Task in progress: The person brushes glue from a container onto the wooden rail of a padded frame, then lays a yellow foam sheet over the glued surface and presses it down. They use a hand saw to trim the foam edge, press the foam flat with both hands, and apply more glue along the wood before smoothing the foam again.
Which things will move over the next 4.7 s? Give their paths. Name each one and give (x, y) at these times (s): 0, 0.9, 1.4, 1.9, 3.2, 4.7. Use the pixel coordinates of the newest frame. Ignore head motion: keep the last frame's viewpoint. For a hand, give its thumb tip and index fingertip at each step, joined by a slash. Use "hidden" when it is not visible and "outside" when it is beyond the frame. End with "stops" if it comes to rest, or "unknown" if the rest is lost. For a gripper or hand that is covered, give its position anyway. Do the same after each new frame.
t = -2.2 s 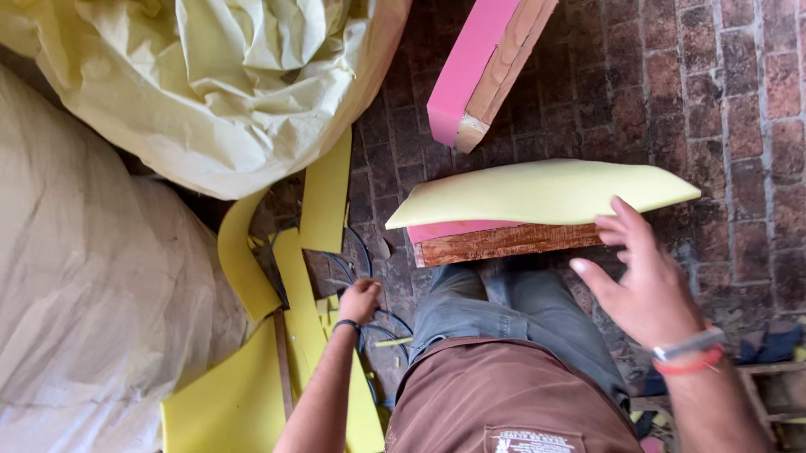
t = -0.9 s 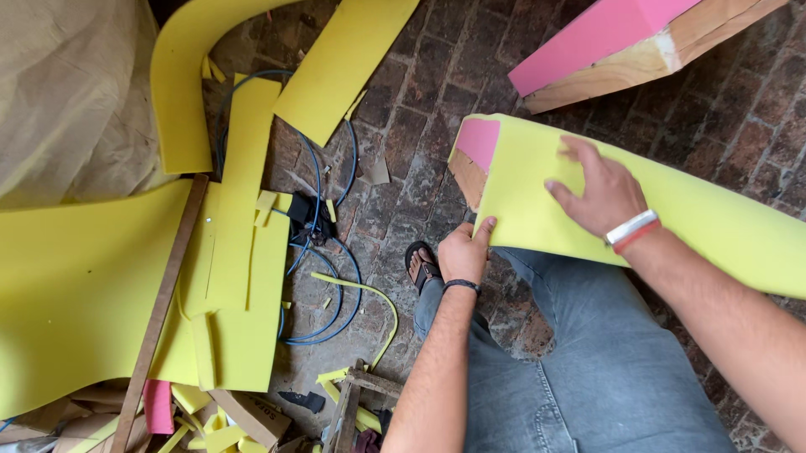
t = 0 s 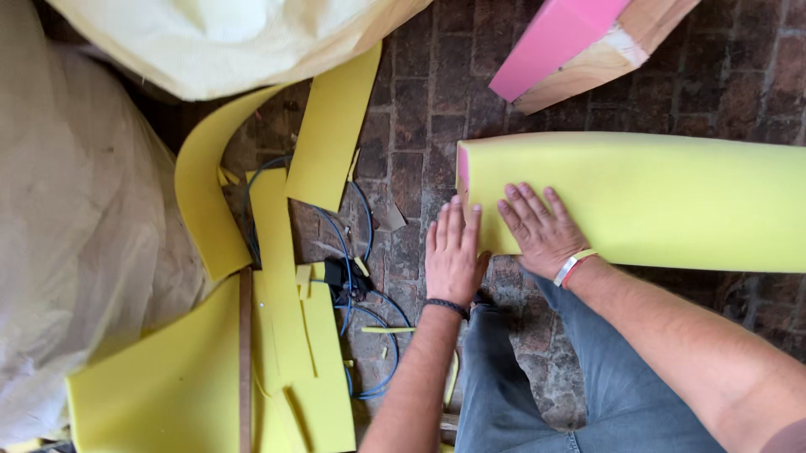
yellow foam sheet: (630, 201) (669, 218) (678, 208) (693, 223) (676, 223) (645, 212)
left hand: (485, 254)/(470, 208) (442, 261)/(456, 239) (507, 161)/(500, 137) (753, 199)/(802, 156) (696, 163)/(732, 137) (529, 271)/(567, 253)
right hand: (508, 247)/(495, 194) (487, 255)/(467, 218) (741, 255)/outside (711, 255)/(725, 278) (597, 250)/(626, 242) (522, 282)/(516, 284)

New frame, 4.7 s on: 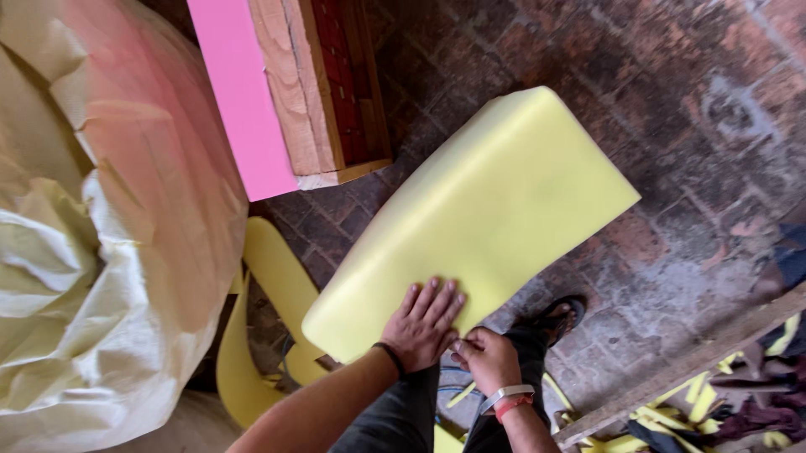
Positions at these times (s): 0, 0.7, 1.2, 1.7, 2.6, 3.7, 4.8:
yellow foam sheet: (476, 226) (450, 237) stops
left hand: (453, 331)/(464, 295) (461, 334)/(478, 307) (430, 272)/(373, 266) (436, 268)/(378, 259) (426, 277)/(371, 275) (445, 227)/(400, 215) (344, 266)/(327, 264)
right hand: (460, 340)/(460, 341) (462, 262)/(461, 214) (460, 247)/(462, 193) (494, 186)/(509, 118) (531, 140)/(585, 74) (546, 117)/(577, 62) (438, 246)/(424, 195)

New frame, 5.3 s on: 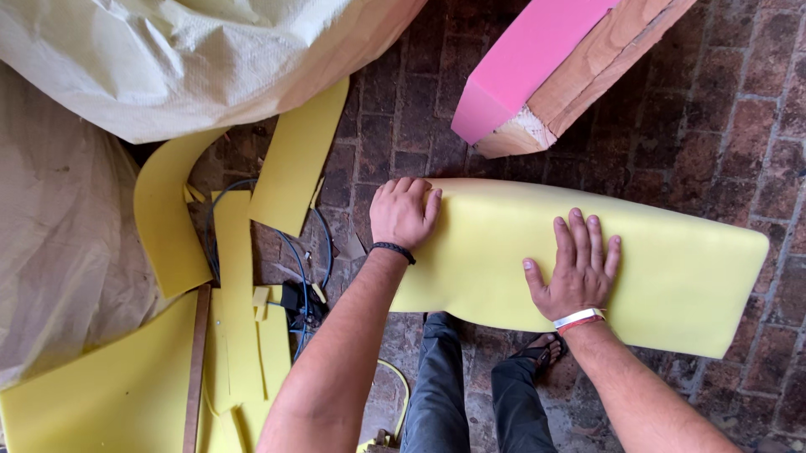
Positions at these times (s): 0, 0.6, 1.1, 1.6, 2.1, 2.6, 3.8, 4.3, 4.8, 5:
left hand: (436, 193)/(424, 188) (504, 260)/(463, 221) (550, 280)/(546, 264) (562, 265)/(575, 295) (571, 248)/(597, 268) (569, 244)/(580, 281) (625, 373)/(648, 353) (651, 439)/(650, 419) outside outside
right hand: (530, 261)/(563, 221) (519, 268)/(551, 223) (717, 327)/(626, 294) (584, 317)/(558, 284) (629, 303)/(577, 266) (613, 305)/(573, 270) outside outside outside outside

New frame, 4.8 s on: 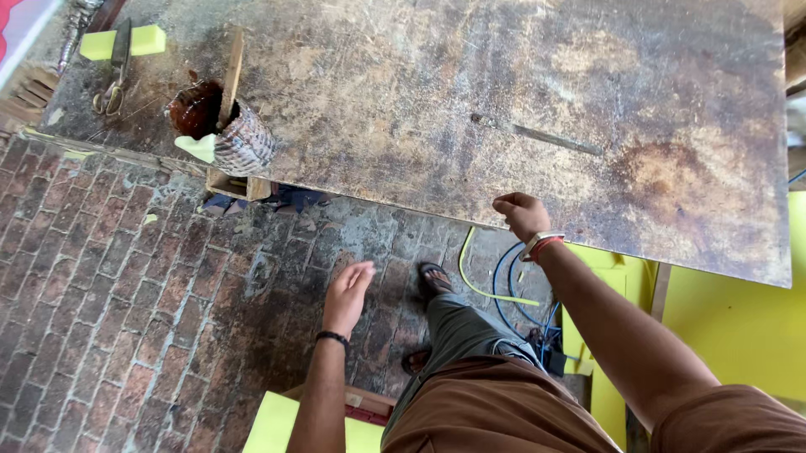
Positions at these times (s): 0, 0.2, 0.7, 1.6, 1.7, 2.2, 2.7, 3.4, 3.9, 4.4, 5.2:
yellow foam sheet: (283, 428) (283, 428) (283, 428) (283, 428) (283, 428) (283, 428) (283, 428) (283, 428) outside outside outside
long metal saw blade: (557, 140) (557, 140) (557, 139) (310, 322) (273, 358) (271, 443) outside outside outside outside outside
left hand: (366, 270)/(369, 265) (385, 253)/(392, 255) (382, 245)/(395, 256) (355, 389)/(348, 399) (359, 409)/(357, 416) (353, 438)/(369, 439) (388, 435)/(417, 451) (394, 443)/(403, 452) (424, 441)/(430, 432) (431, 448)/(434, 442) (431, 442)/(429, 436)
right hand: (494, 202)/(494, 201) (484, 169)/(493, 156) (480, 125)/(483, 124) (370, 304)/(366, 307) (329, 330)/(327, 332) (276, 391)/(287, 392) (315, 447)/outside outside outside outside outside

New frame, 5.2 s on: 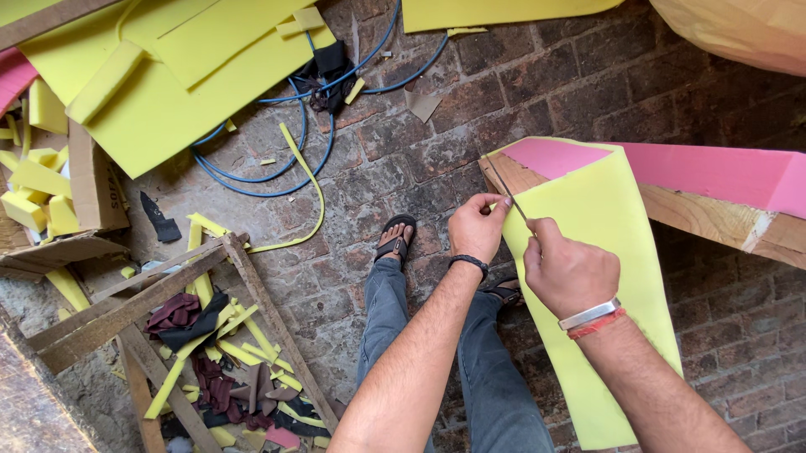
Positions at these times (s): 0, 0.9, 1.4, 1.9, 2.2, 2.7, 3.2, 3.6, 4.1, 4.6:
long metal saw blade: (511, 198) (509, 230) (526, 256) (544, 294) (573, 334) (577, 371) (578, 399) (579, 409) (589, 432) (573, 422)
narrow yellow foam strip: hidden (504, 235) (500, 246) (489, 255) (488, 270) (470, 268) (446, 250) (433, 238) (423, 229) (420, 232)
left hand: (507, 201)/(501, 203) (488, 203)/(482, 205) (475, 197)/(467, 198) (461, 199)/(450, 198) (484, 206)/(458, 191) (536, 307)/(523, 309) (523, 290)/(513, 295) (514, 279)/(504, 280) (504, 269)/(493, 268) (497, 271)/(487, 269)
right hand: (534, 240)/(535, 230) (534, 276)/(533, 270) (549, 309)/(548, 304) (569, 349)/(565, 339) (606, 414)/(596, 394) (592, 433)/(582, 401) (582, 450)/(577, 423) (586, 443)/(584, 426) outside outside/(574, 435)

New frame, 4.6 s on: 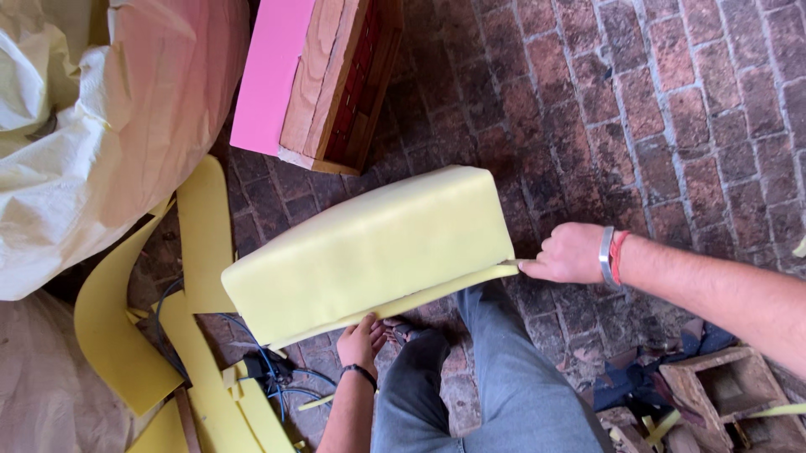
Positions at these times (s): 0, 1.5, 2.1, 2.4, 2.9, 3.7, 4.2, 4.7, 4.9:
yellow foam sheet: (371, 252) (371, 252) (371, 252) (390, 240) (438, 218) (564, 163) (600, 143) (594, 138) (602, 147)
wooden frame with pink padding: hidden hidden hidden hidden (321, 263) (451, 219) (477, 201) stops
long metal saw blade: (513, 262) (503, 17) (340, 188) (324, 181) (542, 189) (681, 140) (639, 205) (666, 175) (748, 136)
narrow yellow foam strip: (393, 307) (37, 299) (302, 238) stops
left hand: (370, 310)/(373, 312) outside (271, 317)/(251, 311) (288, 317)/(250, 301) (365, 317)/(330, 280) (501, 213)/(504, 127) (548, 185)/(536, 103) (539, 186)/(531, 105) (541, 196)/(536, 115)
right hand: (549, 264)/(528, 261) (487, 169)/(481, 172) (355, 289)/(356, 291) (332, 288)/(333, 287) (506, 206)/(504, 209) (597, 265)/(573, 268) (543, 287)/(524, 285) (577, 278)/(555, 278) (655, 239)/(627, 247)

